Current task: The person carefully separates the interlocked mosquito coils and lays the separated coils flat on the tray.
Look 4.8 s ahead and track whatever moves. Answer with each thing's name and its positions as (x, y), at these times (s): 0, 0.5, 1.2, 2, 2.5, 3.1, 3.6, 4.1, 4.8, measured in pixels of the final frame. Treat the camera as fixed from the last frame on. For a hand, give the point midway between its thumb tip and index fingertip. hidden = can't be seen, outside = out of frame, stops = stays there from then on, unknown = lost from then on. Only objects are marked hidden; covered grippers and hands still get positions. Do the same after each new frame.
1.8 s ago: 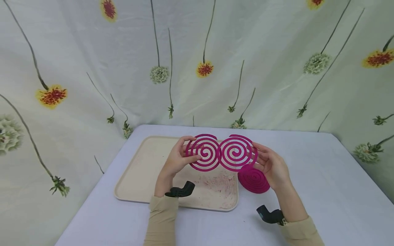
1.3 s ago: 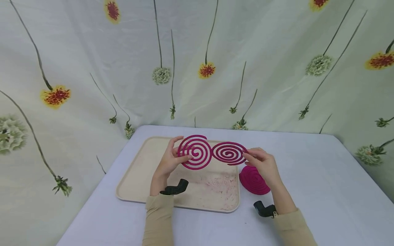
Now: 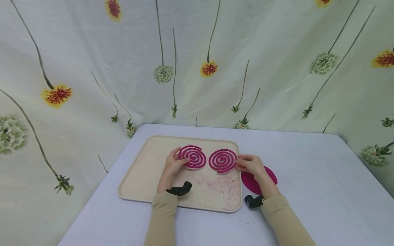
interlocked pair of magenta mosquito coils: (258, 180) (258, 180) (258, 180) (258, 180) (261, 179) (263, 178) (265, 162) (257, 155) (243, 157)
left hand: (177, 152) (179, 146) (211, 146) (243, 168) (247, 173) (245, 172) (234, 160) (227, 153) (216, 150)
right hand: (230, 158) (233, 155) (257, 154) (262, 162) (264, 164) (264, 164) (271, 151) (268, 146) (249, 152)

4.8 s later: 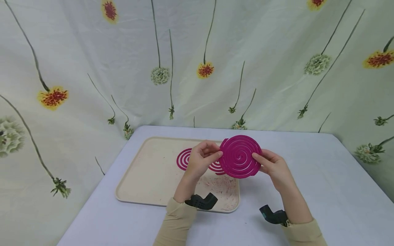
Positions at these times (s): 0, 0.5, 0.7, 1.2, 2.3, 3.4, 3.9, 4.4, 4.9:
interlocked pair of magenta mosquito coils: (240, 156) (240, 156) (240, 156) (241, 160) (245, 163) (243, 167) stops
left hand: (213, 150) (225, 156) (229, 157) (229, 156) (234, 162) stops
right hand: (246, 152) (238, 155) (236, 156) (237, 155) (238, 160) stops

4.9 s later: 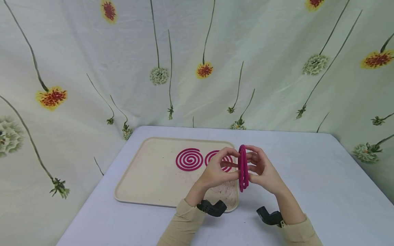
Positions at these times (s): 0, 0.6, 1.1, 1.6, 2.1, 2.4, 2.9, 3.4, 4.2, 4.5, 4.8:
interlocked pair of magenta mosquito coils: (243, 167) (242, 166) (242, 164) (242, 165) (240, 166) (239, 166) (237, 172) (237, 182) (241, 151) (239, 164) (238, 179)
left hand: (232, 163) (232, 165) (232, 164) (233, 164) (229, 156) (224, 155) (214, 157) (217, 172) (215, 146) (217, 157) (219, 167)
right hand: (236, 161) (235, 165) (234, 164) (235, 164) (235, 162) (240, 156) (246, 165) (245, 176) (248, 153) (247, 166) (245, 177)

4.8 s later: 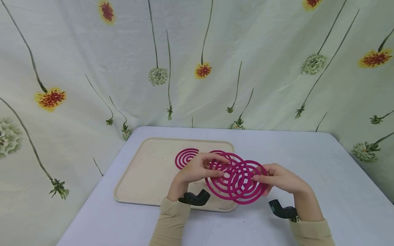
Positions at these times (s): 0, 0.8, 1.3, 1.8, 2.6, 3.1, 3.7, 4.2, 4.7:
interlocked pair of magenta mosquito coils: (236, 179) (241, 154) (241, 155) (240, 172) (242, 152) (241, 172) (243, 160) (244, 153) (240, 175)
left hand: (218, 166) (219, 145) (218, 152) (218, 167) (218, 151) (219, 166) (221, 155) (218, 154) (221, 165)
right hand: (244, 177) (246, 153) (246, 155) (245, 166) (248, 150) (244, 168) (246, 154) (249, 150) (243, 172)

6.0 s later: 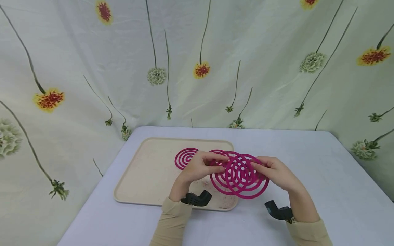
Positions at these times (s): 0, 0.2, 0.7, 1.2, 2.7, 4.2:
interlocked pair of magenta mosquito coils: (239, 175) (237, 161) (239, 162) (237, 170) (237, 156) (244, 149)
left hand: (218, 164) (214, 152) (214, 160) (216, 163) (213, 154) (214, 153)
right hand: (241, 167) (243, 154) (244, 153) (241, 163) (245, 155) (249, 146)

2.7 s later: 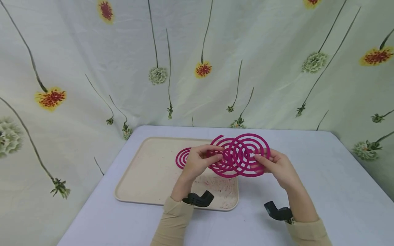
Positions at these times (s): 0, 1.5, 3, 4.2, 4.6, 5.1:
interlocked pair of magenta mosquito coils: (239, 156) (245, 149) (242, 155) (238, 166) (240, 161) (244, 150)
left hand: (215, 153) (216, 153) (217, 150) (216, 162) (219, 156) (216, 145)
right hand: (246, 155) (250, 146) (248, 154) (245, 158) (246, 157) (254, 147)

